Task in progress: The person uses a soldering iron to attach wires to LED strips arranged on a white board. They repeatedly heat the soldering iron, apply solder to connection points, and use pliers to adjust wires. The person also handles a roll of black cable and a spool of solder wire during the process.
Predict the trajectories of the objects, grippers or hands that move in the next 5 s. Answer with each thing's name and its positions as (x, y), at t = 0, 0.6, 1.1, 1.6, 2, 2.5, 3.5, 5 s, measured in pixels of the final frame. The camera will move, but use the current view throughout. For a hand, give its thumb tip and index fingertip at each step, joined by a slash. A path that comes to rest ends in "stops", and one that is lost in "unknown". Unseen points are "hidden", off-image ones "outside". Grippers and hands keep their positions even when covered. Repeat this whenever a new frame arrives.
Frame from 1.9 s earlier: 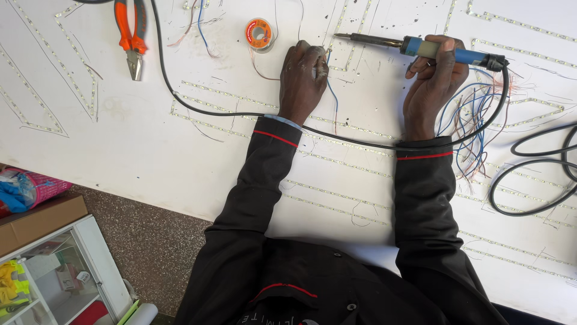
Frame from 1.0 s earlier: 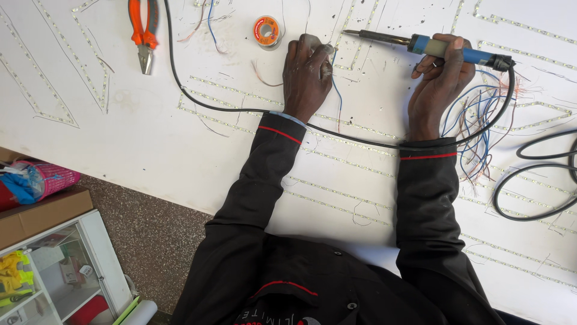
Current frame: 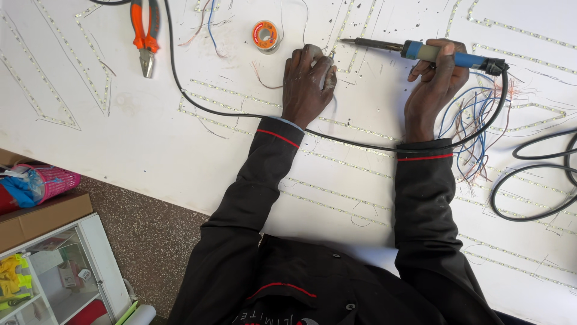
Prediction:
blue soldering iron: (424, 51) (445, 61) (509, 108) (507, 149) (569, 154) outside (566, 166) (470, 152)
orange solder spool: (265, 35) (268, 34) (287, 67) (365, 109) stops
bunch of short blue and brown wires: (472, 126) (472, 126) (472, 126) (472, 126) (472, 126) (470, 142) (414, 162) (414, 162)
left hand: (327, 71)/(328, 72) (296, 53)/(295, 20) (299, 53)/(301, 50) (376, 109)/(377, 104) (447, 136)/(446, 122) (473, 140)/(476, 115) (501, 85)/(527, 69) (422, 158)/(422, 162)
right hand: (451, 47)/(427, 49) (476, 65)/(452, 62) (498, 129)/(524, 102) (478, 162)/(493, 144) (532, 158)/(549, 150) (570, 167)/(573, 167) (534, 175)/(532, 163) (448, 166)/(447, 175)

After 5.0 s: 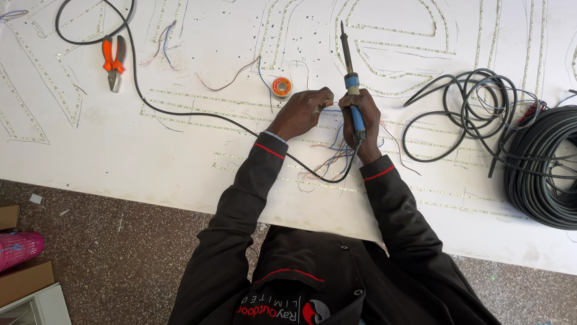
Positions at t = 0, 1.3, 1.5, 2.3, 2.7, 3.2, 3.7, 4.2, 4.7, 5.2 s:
blue soldering iron: (352, 86) (439, 76) (432, 82) (404, 85) (440, 85) (430, 84) (433, 85) (432, 84) (439, 87) (446, 90)
left hand: (328, 104)/(329, 107) (357, 111)/(351, 109) (351, 93)/(348, 92) (339, 86)/(339, 87) (340, 85)/(338, 84) (337, 81)/(334, 83) (335, 76)/(342, 71) (340, 80)/(346, 58) (325, 65)/(327, 59) (326, 65)/(326, 62)
right hand: (344, 102)/(344, 107) (413, 85)/(418, 87) (409, 93)/(413, 98) (391, 98)/(389, 90) (413, 98)/(416, 91) (412, 101)/(425, 90) (421, 98)/(433, 91) (421, 99)/(431, 92) (432, 100)/(440, 97) (452, 101)/(451, 98)

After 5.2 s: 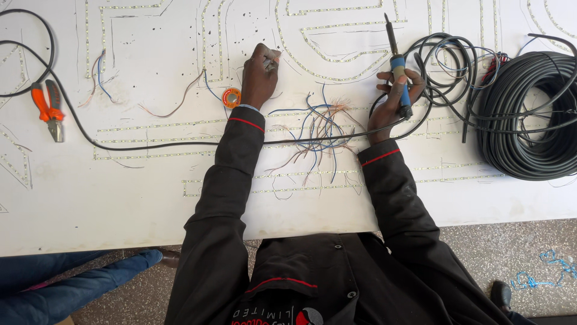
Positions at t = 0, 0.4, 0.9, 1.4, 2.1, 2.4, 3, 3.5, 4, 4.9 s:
blue soldering iron: (398, 67) (400, 50) (348, 50) (342, 52) stops
right hand: (406, 78)/(406, 73) (434, 56)/(410, 46) (365, 45)/(354, 44) (358, 47)/(349, 49) (355, 47)/(347, 49) (355, 47)/(346, 49) (354, 48)/(347, 49) (354, 47)/(345, 49) (355, 47)/(347, 49) (359, 48)/(349, 48)

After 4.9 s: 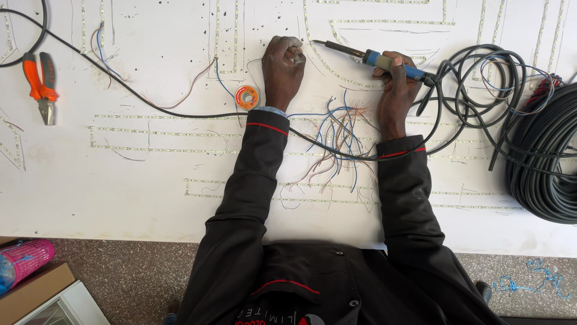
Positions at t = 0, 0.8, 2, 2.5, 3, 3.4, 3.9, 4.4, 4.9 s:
left hand: (297, 55)/(301, 48) (286, 45)/(302, 30) (294, 40)/(308, 30) (293, 41)/(308, 32) (296, 42)/(309, 32) (295, 42)/(309, 32) (295, 42)/(308, 32) (295, 86)/(298, 81) (348, 101)/(343, 96)

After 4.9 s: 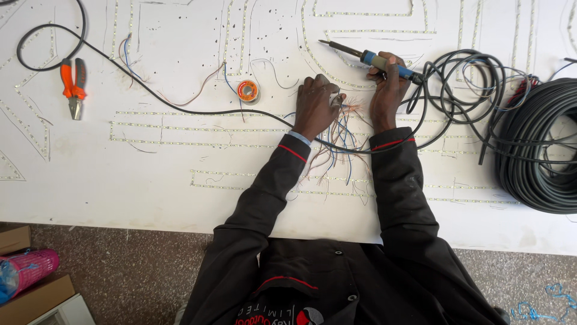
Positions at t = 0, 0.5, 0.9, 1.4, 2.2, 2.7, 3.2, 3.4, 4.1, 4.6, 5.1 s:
blue soldering iron: (374, 60) (375, 58) (374, 57) (373, 54) (374, 43) (369, 44) (369, 44) (369, 44) (371, 44) stops
short blue wire: hidden (341, 49) (307, 83) (309, 74) (311, 59) (309, 59) hidden hidden hidden hidden hidden
left hand: (342, 98)/(338, 94) (312, 38)/(314, 36) (296, 58)/(299, 48) (309, 62)/(308, 62) stops
right hand: (393, 59)/(380, 56) (393, 58)/(382, 53) (392, 58)/(381, 54) (391, 57)/(382, 53) (392, 36)/(377, 38) (386, 36)/(372, 39) (386, 36)/(373, 40) (385, 36)/(373, 40) (389, 35)/(375, 39) (392, 35)/(376, 38) (394, 34)/(378, 36)

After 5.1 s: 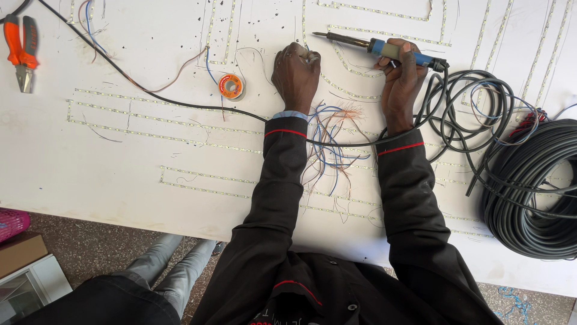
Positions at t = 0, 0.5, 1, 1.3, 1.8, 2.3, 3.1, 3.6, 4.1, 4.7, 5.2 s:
blue soldering iron: (383, 49) (384, 48) (386, 47) (387, 47) (387, 48) (387, 48) (392, 48) stops
short blue wire: hidden hidden (310, 58) (310, 61) (307, 62) (308, 59) (316, 70) stops
left hand: (311, 56)/(306, 60) (310, 56)/(306, 60) (312, 60)/(305, 49) (309, 64)/(309, 47) (297, 69)/(307, 54) (296, 71)/(307, 56) (311, 97)/(321, 94) (310, 106)/(312, 108) (336, 98)/(332, 99) (303, 112)/(313, 108) (329, 104)/(332, 103)
right hand: (407, 46)/(389, 45) (408, 46)/(390, 43) (410, 45)/(392, 43) (411, 45)/(392, 44) (413, 47)/(394, 44) (414, 48)/(394, 44) (417, 48)/(397, 42) (419, 48)/(399, 42) stops

